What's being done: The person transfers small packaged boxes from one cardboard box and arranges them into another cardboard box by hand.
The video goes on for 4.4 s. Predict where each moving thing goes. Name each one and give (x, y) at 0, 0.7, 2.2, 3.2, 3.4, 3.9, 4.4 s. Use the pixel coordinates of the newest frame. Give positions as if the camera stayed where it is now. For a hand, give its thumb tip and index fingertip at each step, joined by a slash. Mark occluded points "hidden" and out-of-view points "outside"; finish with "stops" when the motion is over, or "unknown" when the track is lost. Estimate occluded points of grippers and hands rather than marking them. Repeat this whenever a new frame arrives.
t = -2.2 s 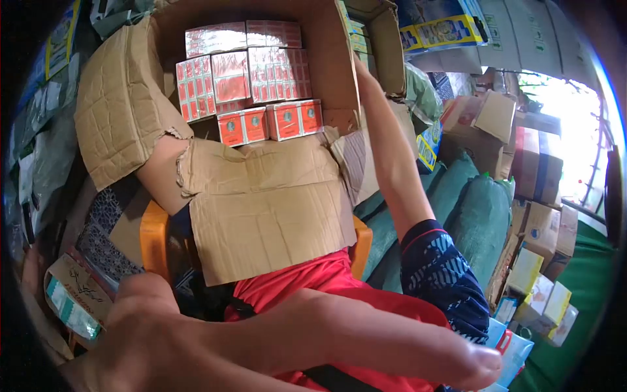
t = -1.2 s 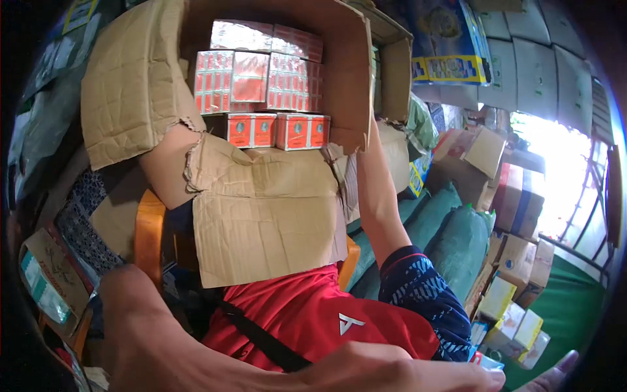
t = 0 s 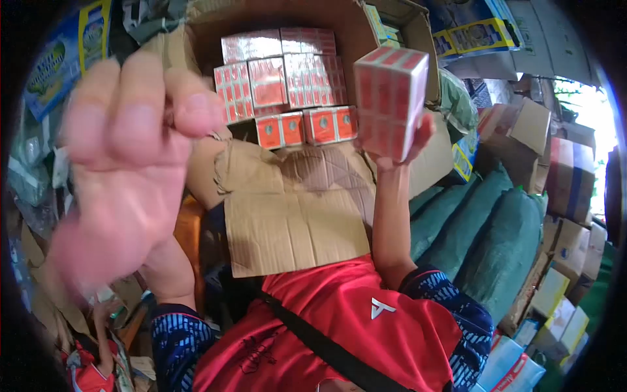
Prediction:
shrink-wrapped red box pack: (390, 100) (277, 130) (283, 134) stops
shrink-wrapped red box pack: (233, 91) (233, 91) (243, 83) (306, 64) (329, 74) (339, 82) (339, 82)
left hand: (150, 207)/(144, 166) (280, 118)/(260, 107) (274, 97)/(251, 78) (326, 55)/(293, 37) (341, 66)/(312, 51) (258, 71)/(254, 72) (267, 87)/(259, 91)
right hand: (437, 118)/(390, 77) (322, 109)/(330, 84) (356, 92)/(357, 85) (363, 91)/(361, 83) (365, 87)/(362, 82) (356, 87)/(354, 81) (401, 133)/(405, 121)

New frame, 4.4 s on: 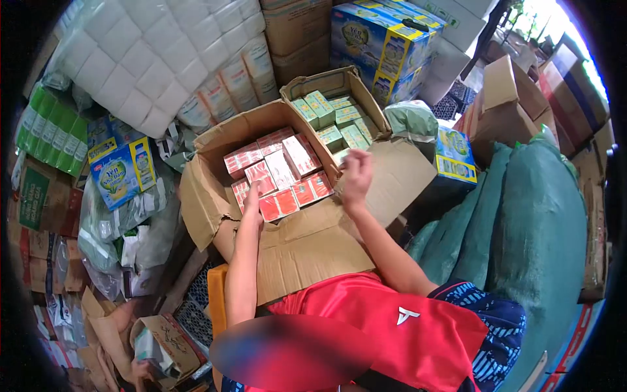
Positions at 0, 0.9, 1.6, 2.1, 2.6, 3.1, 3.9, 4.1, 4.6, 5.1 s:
shrink-wrapped red box pack: (278, 205) (277, 202) (272, 203) (279, 200) (278, 201) (278, 201) (286, 133) (328, 113) (334, 125) (337, 131)
shrink-wrapped red box pack: (312, 188) (309, 188) (301, 191) (304, 191) (307, 192) (310, 187) (328, 170) (355, 163) (362, 142) (353, 146)
left hand: (259, 178)/(262, 188) (256, 177)/(269, 176) (252, 179)/(264, 176) (277, 193)/(264, 186) (272, 188)/(244, 186) (277, 197)/(251, 191) (283, 101)/(261, 80) (320, 98)/(302, 69) (262, 183)/(251, 176) (268, 184)/(256, 184)
right hand: (349, 158)/(349, 149) (308, 190)/(325, 173) (302, 180)/(318, 175) (299, 176)/(303, 181) (293, 183)/(309, 177) (300, 194)/(326, 177) (336, 162)/(321, 150) (364, 153)/(345, 147) (391, 147)/(382, 142) (309, 163)/(297, 175)

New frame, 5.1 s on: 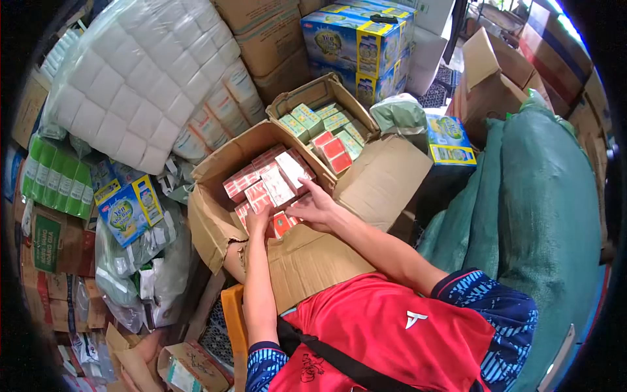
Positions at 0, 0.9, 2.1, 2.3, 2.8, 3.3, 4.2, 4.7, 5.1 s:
shrink-wrapped red box pack: (295, 170) (287, 174) (365, 141) stops
shrink-wrapped red box pack: hidden hidden (296, 195) (303, 175) (327, 143) (338, 163) stops
shrink-wrapped red box pack: (282, 223) (282, 223) (281, 224) (281, 224) (273, 212) (300, 204) (311, 138) (307, 133) (307, 133)
shrink-wrapped red box pack: (276, 183) (276, 183) (276, 183) (276, 183) (276, 183) (278, 183) (278, 187) (290, 185) (333, 153)
left hand: (268, 203)/(258, 205) (267, 207)/(256, 206) (275, 202)/(282, 191) (267, 197)/(262, 200) (285, 212)/(268, 206) (274, 194)/(270, 183) (283, 200)/(288, 209) (280, 202)/(294, 194) (299, 215)/(285, 203)
right hand: (301, 179)/(292, 191) (302, 181)/(301, 188) (293, 207)/(291, 190) (302, 185)/(301, 170) (299, 197)/(298, 172) (297, 204)/(296, 199) (332, 172)/(329, 161) (304, 204)/(308, 171) (335, 158)/(323, 159)

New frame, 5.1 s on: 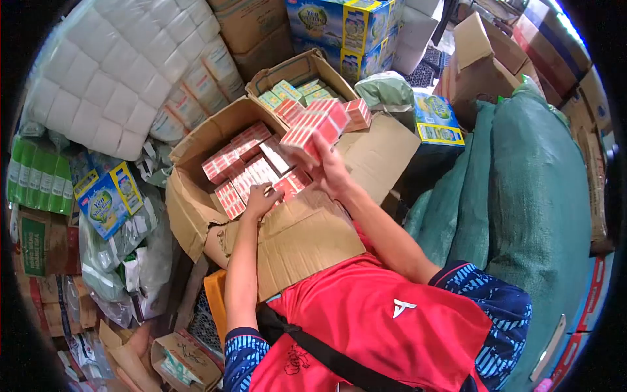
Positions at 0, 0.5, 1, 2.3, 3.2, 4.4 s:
shrink-wrapped red box pack: (315, 129) (304, 112) (303, 124) stops
shrink-wrapped red box pack: (291, 184) (284, 183) (277, 189) (315, 71) stops
shrink-wrapped red box pack: (224, 164) (224, 164) (224, 164) (228, 168) (320, 97) (311, 88)
left hand: (281, 194)/(266, 182) (265, 178)/(263, 179) (240, 176)/(261, 173) (217, 163)/(203, 163) (260, 166)/(233, 142) (245, 162)/(233, 158)
right hand: (317, 134)/(304, 136) (346, 129)/(347, 114) (283, 180)/(280, 169) (289, 183)/(289, 176) (328, 126)/(319, 121) (304, 156)/(301, 158)

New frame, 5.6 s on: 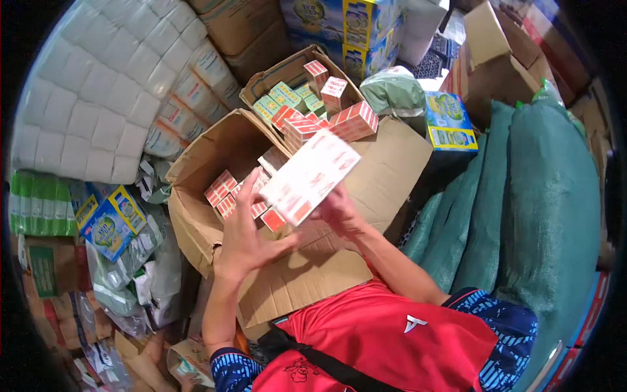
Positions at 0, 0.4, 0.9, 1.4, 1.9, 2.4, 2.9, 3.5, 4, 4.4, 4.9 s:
shrink-wrapped red box pack: (312, 176) (342, 106) (329, 108) stops
shrink-wrapped red box pack: (260, 192) (260, 192) (263, 187) (263, 187) (242, 180) (341, 147) (380, 113) (319, 98) (282, 93) stops
shrink-wrapped red box pack: (220, 187) (220, 187) (220, 187) (220, 187) (220, 187) (220, 187) (220, 187) (222, 187) (230, 185) (243, 185) (227, 193)
left hand: (300, 229)/(260, 172) (248, 219)/(231, 193) (267, 217)/(250, 174) (264, 212)/(250, 176) (251, 209)/(215, 179) (334, 196)/(312, 120) (240, 184)/(225, 181) (242, 189)/(208, 187) (232, 197)/(215, 188) (241, 191)/(229, 184) (257, 187)/(252, 172)
right hand: (321, 194)/(324, 170) (345, 123)/(354, 110) (334, 139)/(333, 130) (334, 137)/(332, 130) (320, 144)/(311, 137) (384, 142)/(331, 127) (409, 122)/(367, 108) (384, 114)/(362, 91) (365, 123)/(349, 108) (370, 122)/(357, 106) (372, 125)/(358, 110)

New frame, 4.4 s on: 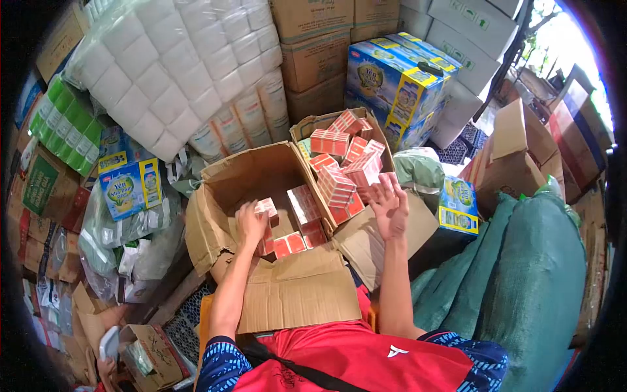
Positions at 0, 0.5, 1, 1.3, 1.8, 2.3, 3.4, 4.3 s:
shrink-wrapped red box pack: (263, 209) (244, 211) (263, 206) (270, 182) (344, 145) stops
left hand: (266, 212)/(257, 202) (279, 215)/(279, 200) (272, 209)/(265, 201) (284, 204)/(276, 187) (343, 181)/(344, 174) (286, 254)/(280, 243) (298, 248)/(295, 250) (290, 230)/(286, 236)
right hand: (398, 188)/(389, 173) (398, 191)/(389, 176) (397, 192)/(387, 180) (397, 189)/(378, 177) (406, 188)/(388, 175) (365, 191)/(360, 183) (354, 195)/(351, 188) (404, 196)/(372, 190)

